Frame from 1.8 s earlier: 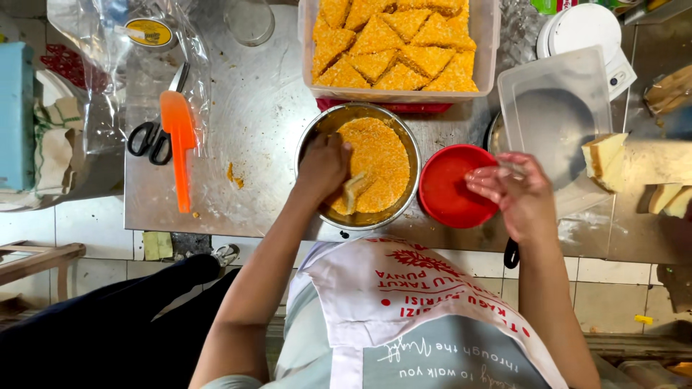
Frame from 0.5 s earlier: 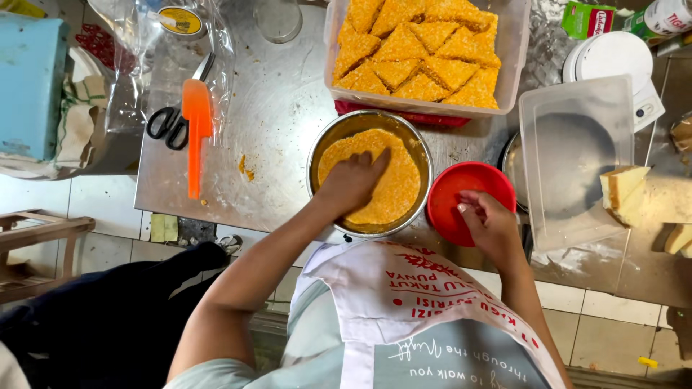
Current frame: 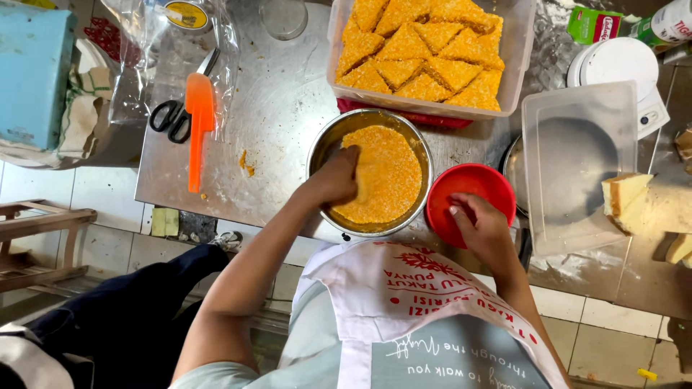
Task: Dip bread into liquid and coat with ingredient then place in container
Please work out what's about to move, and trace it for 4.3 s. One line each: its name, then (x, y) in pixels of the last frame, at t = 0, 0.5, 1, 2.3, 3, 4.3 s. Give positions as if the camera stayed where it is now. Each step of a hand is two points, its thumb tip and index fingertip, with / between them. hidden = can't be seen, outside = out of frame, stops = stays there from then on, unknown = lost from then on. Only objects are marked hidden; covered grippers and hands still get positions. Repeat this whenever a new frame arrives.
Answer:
triangular bread piece: hidden (368, 180) hidden hidden (383, 180) hidden
left hand: (351, 184)/(357, 151) (380, 200)/(353, 156) (383, 191)/(395, 161) (396, 137)/(397, 139) (419, 187)/(412, 194) (402, 193)/(383, 155)
right hand: (452, 208)/(451, 194) (452, 213)/(450, 199) (455, 211)/(454, 198) (457, 210)/(456, 198) (460, 197)/(467, 182) (453, 202)/(455, 190)

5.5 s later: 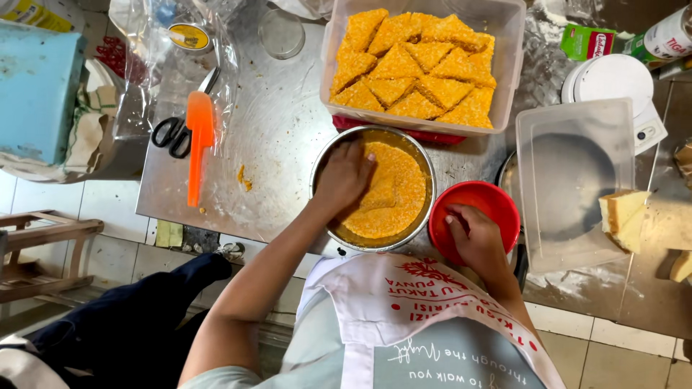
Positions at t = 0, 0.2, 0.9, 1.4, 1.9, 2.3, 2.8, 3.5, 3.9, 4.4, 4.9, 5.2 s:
triangular bread piece: (378, 189) (383, 188) (382, 192) (374, 178) (380, 182) (392, 182) (436, 59) (444, 89) stops
left hand: (378, 165)/(370, 154) (383, 150)/(388, 167) (403, 192)/(404, 180) (380, 193)/(376, 153) (382, 194)/(384, 165) (385, 192)/(392, 168) (428, 70)/(428, 46) (451, 115)/(458, 89) (456, 106)/(470, 80) (377, 161)/(382, 144) (363, 177)/(370, 165) (370, 190)/(377, 179)
right hand: (448, 217)/(450, 207) (449, 216)/(450, 206) (451, 218)/(452, 208) (449, 218)/(451, 207) (448, 216)/(450, 206) (451, 219)/(453, 208) (455, 221)/(453, 208) (454, 220)/(457, 206) (521, 209)/(524, 209) (616, 213)/(604, 194) (613, 226)/(615, 210) (625, 227)/(645, 196)

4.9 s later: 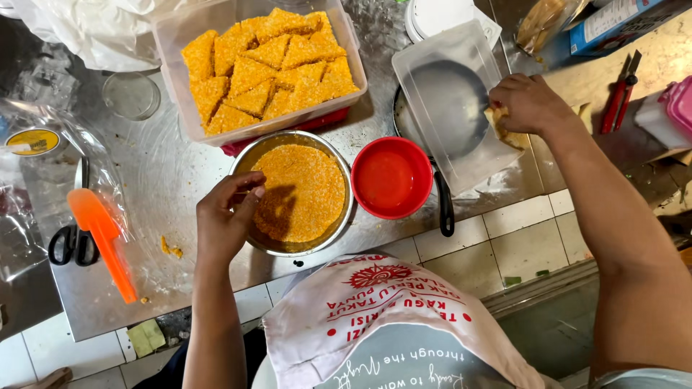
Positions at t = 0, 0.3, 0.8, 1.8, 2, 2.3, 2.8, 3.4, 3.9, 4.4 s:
triangular bread piece: (498, 120) (500, 117) (476, 91) (448, 59) (404, 139) (380, 159) (389, 176) (366, 184) (420, 145) (389, 168)
triangular bread piece: (510, 135) (510, 135) (484, 83) (481, 78) stops
clear plastic lid: (457, 107) (457, 107) (433, 92) (423, 85) stops
left hand: (261, 189)/(261, 176) (274, 198)/(275, 185) (283, 196)/(284, 183) (288, 194)/(290, 183) (284, 193)/(285, 182) (285, 194)/(287, 184) (279, 200)/(281, 188) (287, 200)/(288, 188) (275, 202)/(276, 190) (276, 203)/(277, 190)
right hand: (500, 121)/(496, 108) (505, 117)/(506, 85) (478, 91)/(491, 76) (454, 71)/(449, 53) (422, 134)/(407, 112) (385, 173)/(388, 161) (393, 182)/(385, 154) (369, 195)/(364, 180) (423, 164)/(413, 126) (380, 175)/(381, 153)

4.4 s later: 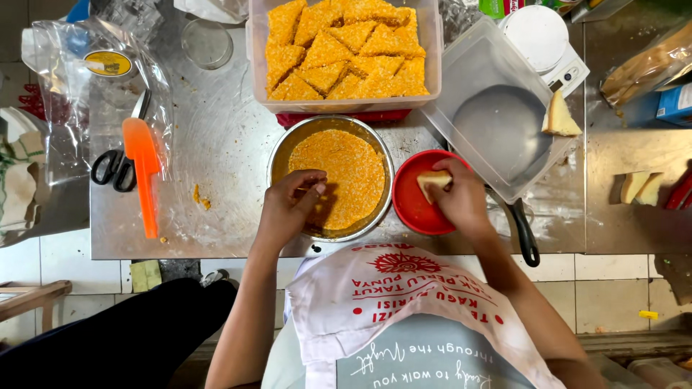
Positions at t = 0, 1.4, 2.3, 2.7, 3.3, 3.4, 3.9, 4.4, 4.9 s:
triangular bread piece: (432, 184) (462, 189) (463, 185) (435, 184) (341, 166) (341, 166) (341, 168) (347, 172) (352, 175)
left hand: (321, 186)/(325, 174) (337, 188)/(341, 177) (350, 191)/(354, 179) (366, 200)/(373, 188) (330, 209)/(304, 169) (329, 200)/(306, 168) (351, 207)/(320, 176) (343, 202)/(326, 166) (367, 195)/(368, 156)
right hand: (425, 187)/(433, 167) (459, 203)/(460, 171) (467, 183)/(466, 157) (451, 166)/(446, 162) (406, 162)/(404, 153) (442, 163)/(443, 155) (435, 189)/(431, 184) (430, 191)/(425, 187) (432, 192)/(424, 189)

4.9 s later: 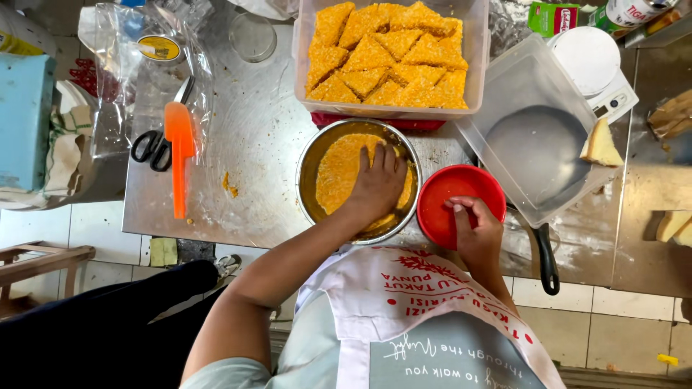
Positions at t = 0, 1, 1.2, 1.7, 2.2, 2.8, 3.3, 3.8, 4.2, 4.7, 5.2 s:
triangular bread piece: (378, 178) hidden hidden hidden (366, 184) (366, 183) (360, 178) (367, 183) (371, 77) (366, 90) (359, 86)
left hand: (392, 200)/(398, 162) (386, 177)/(369, 183) (347, 208)/(373, 183) (384, 168)/(363, 157) (370, 131)/(374, 159) (385, 196)/(389, 188) (371, 194)/(378, 158) (377, 178)/(389, 154) (368, 87)/(369, 66) (369, 88)/(368, 66) (365, 119)/(368, 99)
right hand: (459, 206)/(452, 201) (460, 207)/(451, 203) (458, 206)/(450, 203) (458, 206)/(451, 204) (461, 207)/(453, 203) (459, 206)/(450, 203) (457, 207)/(450, 202) (457, 210)/(450, 203) (448, 221)/(450, 200) (558, 179)/(565, 163) (573, 161)/(601, 145)

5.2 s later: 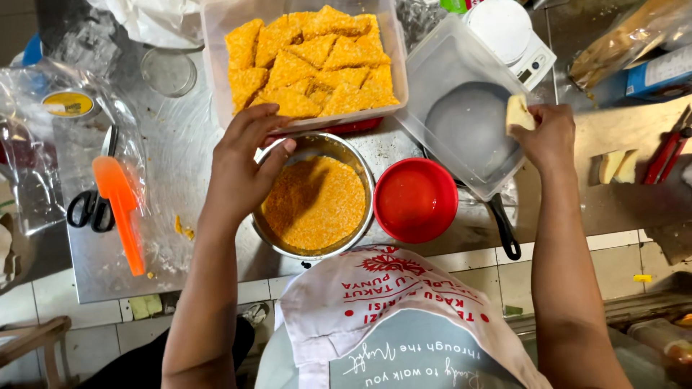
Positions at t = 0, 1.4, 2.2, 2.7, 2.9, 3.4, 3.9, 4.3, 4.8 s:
triangular bread piece: (519, 113) (407, 189) (398, 191) (398, 194) (406, 183) (460, 182) (405, 201) (401, 195) (417, 202)
left hand: (289, 142)/(288, 120) (265, 213)/(263, 198) (260, 222)/(257, 208) (265, 219)/(263, 205) (265, 217)/(262, 203) (277, 213)/(276, 199) (287, 215)/(285, 200) (289, 217)/(287, 203) (320, 222)/(319, 206)
right hand: (509, 128)/(530, 107) (407, 195)/(419, 184) (396, 210)/(402, 192) (397, 212)/(400, 187) (408, 197)/(411, 182) (446, 195)/(460, 174) (410, 195)/(414, 183) (403, 200)/(406, 186) (417, 207)/(414, 190)

